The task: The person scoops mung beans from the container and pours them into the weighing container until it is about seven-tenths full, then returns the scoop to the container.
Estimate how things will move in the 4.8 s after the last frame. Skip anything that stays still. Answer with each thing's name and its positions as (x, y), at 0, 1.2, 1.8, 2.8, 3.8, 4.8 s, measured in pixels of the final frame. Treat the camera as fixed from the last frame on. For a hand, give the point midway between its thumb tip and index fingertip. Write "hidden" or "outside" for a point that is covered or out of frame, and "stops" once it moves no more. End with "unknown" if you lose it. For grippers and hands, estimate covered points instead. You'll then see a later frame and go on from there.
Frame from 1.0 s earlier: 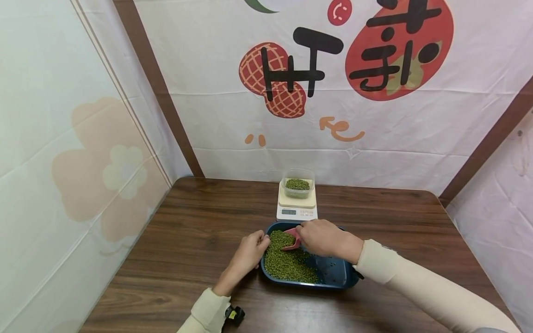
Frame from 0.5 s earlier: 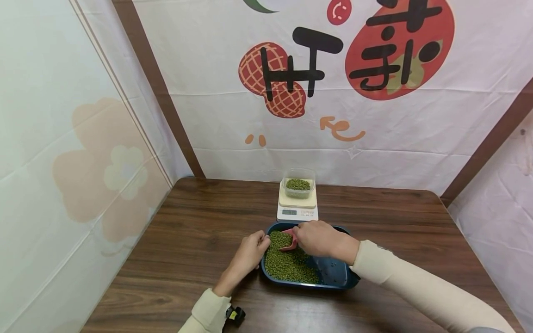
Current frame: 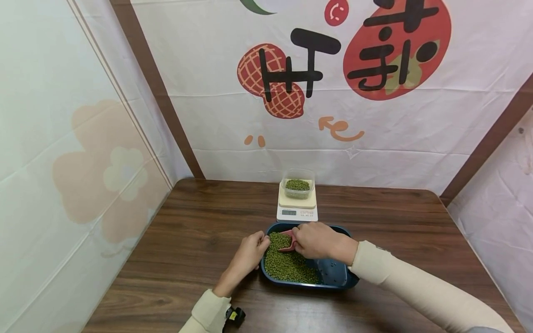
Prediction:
pink plastic scoop: (286, 240) (286, 243) (286, 242) (287, 243) (295, 230) (299, 224)
right hand: (287, 243) (285, 243) (287, 243) (290, 245) (300, 235) (307, 229)

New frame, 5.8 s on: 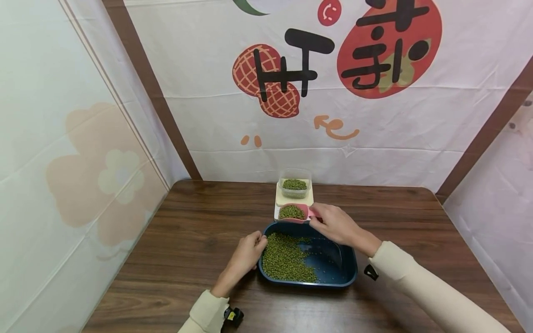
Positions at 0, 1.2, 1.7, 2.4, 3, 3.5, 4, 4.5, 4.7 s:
pink plastic scoop: (296, 214) (299, 202) (301, 197) (304, 190) (304, 185) (304, 182) stops
right hand: (302, 219) (303, 207) (304, 201) (307, 196) (307, 192) (307, 187) stops

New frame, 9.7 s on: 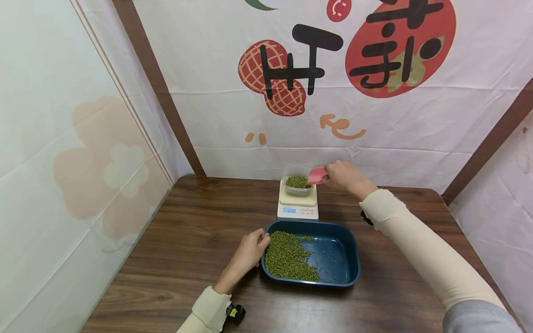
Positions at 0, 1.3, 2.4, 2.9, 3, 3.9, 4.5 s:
pink plastic scoop: (317, 176) (317, 183) (315, 188) (312, 199) (311, 199) (312, 216) (319, 220)
right hand: (317, 178) (319, 187) (319, 194) (316, 205) (317, 205) (319, 221) (327, 224)

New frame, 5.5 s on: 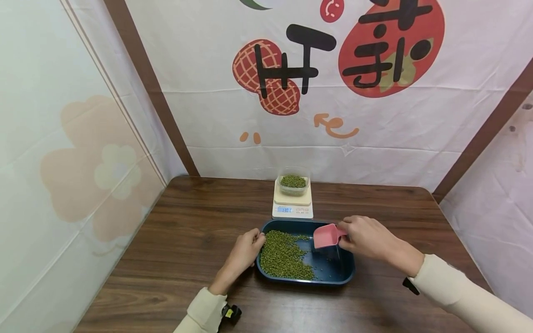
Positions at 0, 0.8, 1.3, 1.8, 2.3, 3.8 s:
pink plastic scoop: (326, 236) (330, 248) (330, 255) (323, 257) (316, 257) (297, 258)
right hand: (332, 237) (332, 246) (331, 252) (325, 256) (319, 257) (298, 258)

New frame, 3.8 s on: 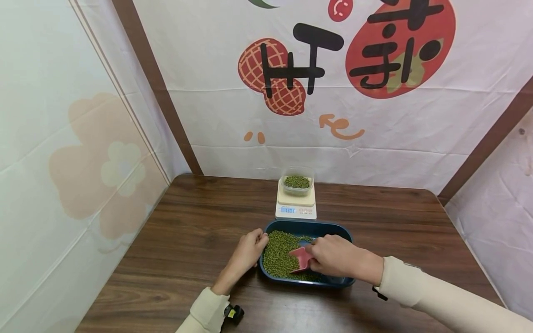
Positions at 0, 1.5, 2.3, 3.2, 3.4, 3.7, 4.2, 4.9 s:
pink plastic scoop: (301, 259) (286, 260) (283, 259) (283, 258) (283, 256) (285, 255) (292, 249) (298, 233)
right hand: (301, 259) (285, 263) (285, 261) (289, 258) (290, 257) (292, 255) (298, 252) (305, 238)

